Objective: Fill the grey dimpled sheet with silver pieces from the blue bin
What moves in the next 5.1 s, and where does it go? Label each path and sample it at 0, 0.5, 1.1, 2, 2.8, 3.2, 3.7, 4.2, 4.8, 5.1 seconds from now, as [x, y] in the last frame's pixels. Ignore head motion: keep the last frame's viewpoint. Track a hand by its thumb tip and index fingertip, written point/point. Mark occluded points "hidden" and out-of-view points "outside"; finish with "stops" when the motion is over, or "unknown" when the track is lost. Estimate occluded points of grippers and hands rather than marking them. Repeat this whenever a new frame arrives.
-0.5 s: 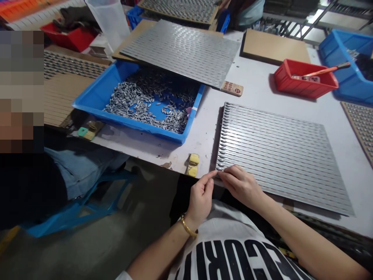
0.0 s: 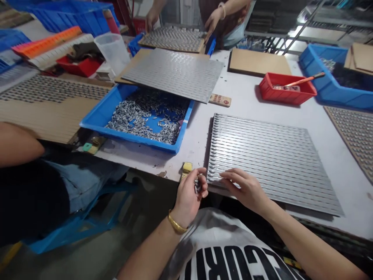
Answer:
handful of small silver pieces: [198, 184] [219, 134] [212, 128] [205, 122] [211, 119] [212, 118] [214, 118] [211, 120] stops
left hand: [199, 169]/[206, 170] [218, 114]/[227, 122] [227, 110]/[226, 112] [208, 117]/[207, 115] [215, 108]/[213, 113] [223, 109]/[216, 115] [217, 110]/[215, 112] [213, 112]/[212, 112] stops
right hand: [226, 180]/[219, 176] [222, 130]/[214, 129] [229, 111]/[224, 109] [223, 113]/[220, 115] [221, 111]/[217, 109] [223, 113]/[221, 116] [229, 113]/[226, 114] [229, 116]/[224, 117] stops

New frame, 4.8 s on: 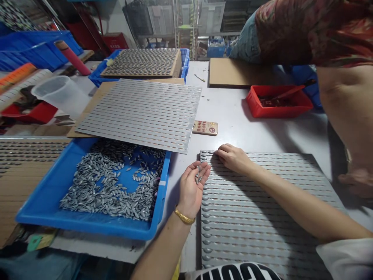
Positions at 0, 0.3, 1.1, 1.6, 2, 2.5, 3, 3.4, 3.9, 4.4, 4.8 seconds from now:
handful of small silver pieces: [198, 177] [199, 179] hidden hidden hidden [202, 178] [205, 184] [205, 184] [204, 183] [208, 177] [211, 181]
left hand: [200, 168]/[199, 164] [201, 168]/[199, 165] [206, 168]/[206, 164] [210, 169]/[207, 165] [220, 169]/[215, 168] [202, 170]/[200, 162] [208, 170]/[206, 166] [207, 170]/[206, 167] [207, 169]/[205, 167] [206, 167]/[208, 163] [213, 169]/[217, 165]
right hand: [221, 156]/[216, 156] [220, 156]/[217, 157] [222, 152]/[216, 151] [220, 154]/[215, 154] [220, 170]/[217, 167] [230, 153]/[226, 154] [226, 153]/[221, 153] [227, 152]/[221, 152] [226, 154]/[223, 155] [219, 165]/[214, 160] [220, 178]/[209, 174]

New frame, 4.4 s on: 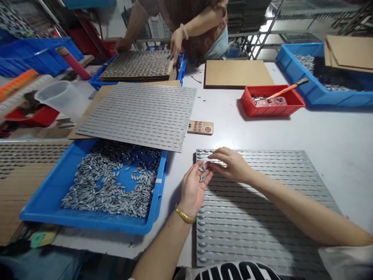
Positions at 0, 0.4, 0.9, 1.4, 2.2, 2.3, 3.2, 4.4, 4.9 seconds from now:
handful of small silver pieces: [202, 174] [205, 178] [209, 183] [209, 183] [210, 183] [212, 185] [212, 183] hidden hidden
left hand: [200, 165]/[203, 161] [207, 167]/[211, 163] [212, 170]/[211, 167] [211, 170]/[210, 167] [214, 168]/[211, 167] [216, 169]/[212, 168] [216, 169]/[214, 167] [201, 169]/[202, 165] [202, 169]/[205, 164]
right hand: [213, 163]/[209, 159] [214, 175]/[204, 172] [228, 151]/[225, 151] [227, 151]/[224, 152] [222, 168]/[211, 166] [222, 173]/[210, 169] [234, 151]/[229, 153] [237, 168]/[234, 167] [242, 152]/[235, 152]

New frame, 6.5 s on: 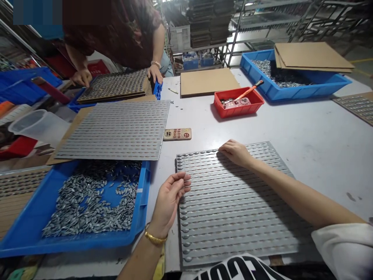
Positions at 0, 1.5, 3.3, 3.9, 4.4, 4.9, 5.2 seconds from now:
handful of small silver pieces: hidden hidden hidden hidden [204, 214] [232, 192] [220, 183]
left hand: [184, 179]/[185, 175] [114, 181]/[110, 178] [95, 192]/[93, 186] unknown
right hand: [222, 150]/[219, 152] [231, 175]/[231, 170] [101, 179]/[96, 183] [50, 249]/[63, 250] [207, 214]/[199, 206] [247, 178]/[239, 175] [264, 193]/[255, 188]

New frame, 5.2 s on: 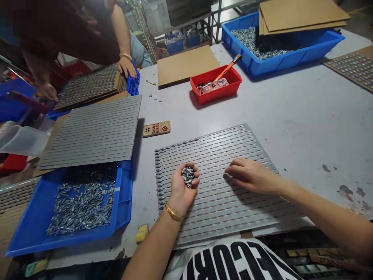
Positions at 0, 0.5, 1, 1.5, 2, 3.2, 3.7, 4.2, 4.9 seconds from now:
handful of small silver pieces: [188, 176] [203, 172] [205, 171] [206, 172] [207, 172] [210, 165] [207, 158] stops
left hand: [186, 163]/[190, 164] [205, 160]/[208, 160] [207, 160]/[209, 159] [207, 160]/[210, 160] [208, 161]/[210, 160] [213, 150]/[213, 154] [211, 149]/[211, 148] stops
right hand: [233, 178]/[226, 175] [232, 168]/[230, 171] [202, 137]/[199, 139] [201, 137]/[201, 139] [202, 139]/[201, 140] [216, 154]/[212, 155] [218, 142]/[216, 143] [208, 135]/[204, 135] [209, 135]/[205, 134]

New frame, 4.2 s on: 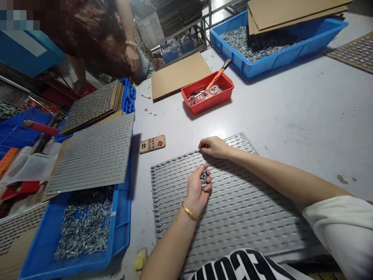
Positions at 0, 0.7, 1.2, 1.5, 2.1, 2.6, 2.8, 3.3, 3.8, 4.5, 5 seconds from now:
right hand: [203, 149]/[200, 149] [204, 150]/[201, 148] [210, 168]/[208, 169] [214, 160]/[210, 161] [209, 147]/[207, 150] [210, 166]/[208, 168] [212, 167]/[211, 169] [216, 161]/[213, 164] [217, 146]/[216, 149] [210, 170]/[205, 170] [214, 168]/[210, 171]

